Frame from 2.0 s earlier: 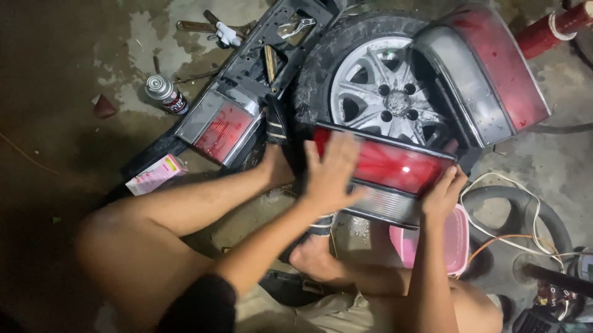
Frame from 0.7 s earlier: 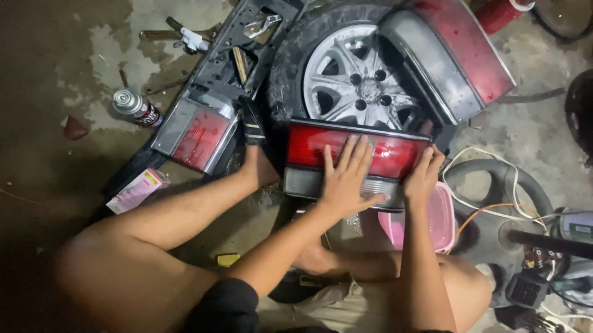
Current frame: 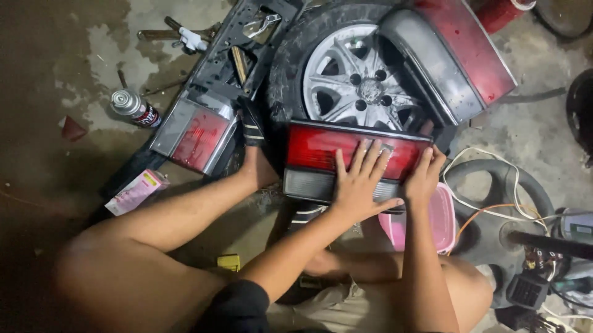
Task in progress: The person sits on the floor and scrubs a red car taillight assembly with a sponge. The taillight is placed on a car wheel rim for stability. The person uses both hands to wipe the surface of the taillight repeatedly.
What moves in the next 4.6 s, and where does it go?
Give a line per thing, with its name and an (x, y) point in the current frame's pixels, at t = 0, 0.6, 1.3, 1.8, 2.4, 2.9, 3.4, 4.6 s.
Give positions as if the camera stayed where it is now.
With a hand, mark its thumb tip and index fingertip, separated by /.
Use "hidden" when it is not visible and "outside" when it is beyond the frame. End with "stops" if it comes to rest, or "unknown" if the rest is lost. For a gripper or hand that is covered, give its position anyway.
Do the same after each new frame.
gray sanding pad: (377, 154) (366, 155) (356, 148) (325, 143) (332, 147) (310, 144) (303, 147) (300, 147)
left hand: (402, 203)/(388, 152) (391, 204)/(377, 153) (382, 190)/(372, 144) (359, 181)/(343, 136) (357, 180)/(341, 137) (337, 184)/(322, 138) (318, 188)/(314, 147) (327, 186)/(311, 141)

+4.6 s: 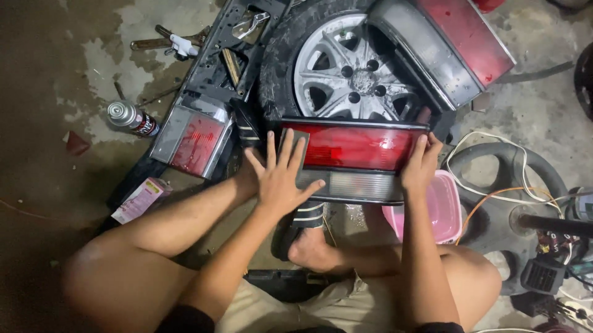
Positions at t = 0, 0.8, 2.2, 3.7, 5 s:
gray sanding pad: (294, 144) (353, 146) (298, 140) (342, 143) (332, 147)
left hand: (323, 182)/(304, 138) (383, 191)/(373, 142) (327, 176)/(311, 133) (372, 186)/(363, 141) (360, 188)/(349, 145)

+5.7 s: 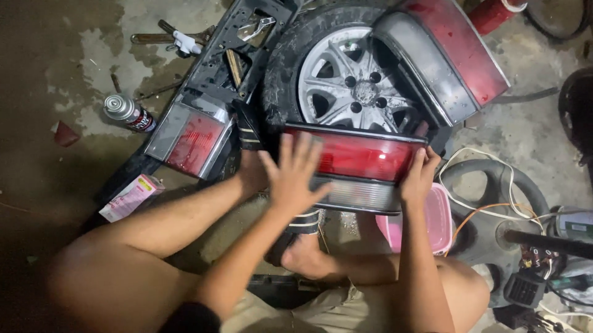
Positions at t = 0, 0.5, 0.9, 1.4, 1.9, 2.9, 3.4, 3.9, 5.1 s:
gray sanding pad: (307, 148) (344, 145) (326, 144) (289, 145) (299, 144) (311, 161) (336, 159) (338, 152) (335, 154)
left hand: (333, 186)/(320, 143) (371, 190)/(365, 143) (359, 191)/(345, 141) (316, 190)/(299, 139) (311, 195)/(320, 148) (346, 204)/(344, 162) (368, 205)/(368, 160) (372, 202)/(370, 150) (370, 202)/(367, 154)

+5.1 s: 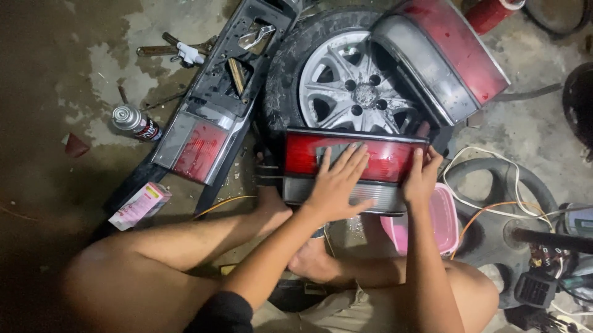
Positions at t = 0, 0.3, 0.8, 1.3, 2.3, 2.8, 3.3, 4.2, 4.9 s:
gray sanding pad: (337, 155) (285, 150) (289, 150) (291, 153) (316, 160) (322, 161) (309, 161) (283, 165) (293, 161)
left hand: (373, 202)/(370, 155) (319, 181)/(294, 137) (323, 184)/(310, 143) (330, 189)/(318, 146) (351, 203)/(348, 158) (351, 209)/(348, 163) (347, 209)/(340, 159) (310, 209)/(306, 162) (332, 209)/(324, 158)

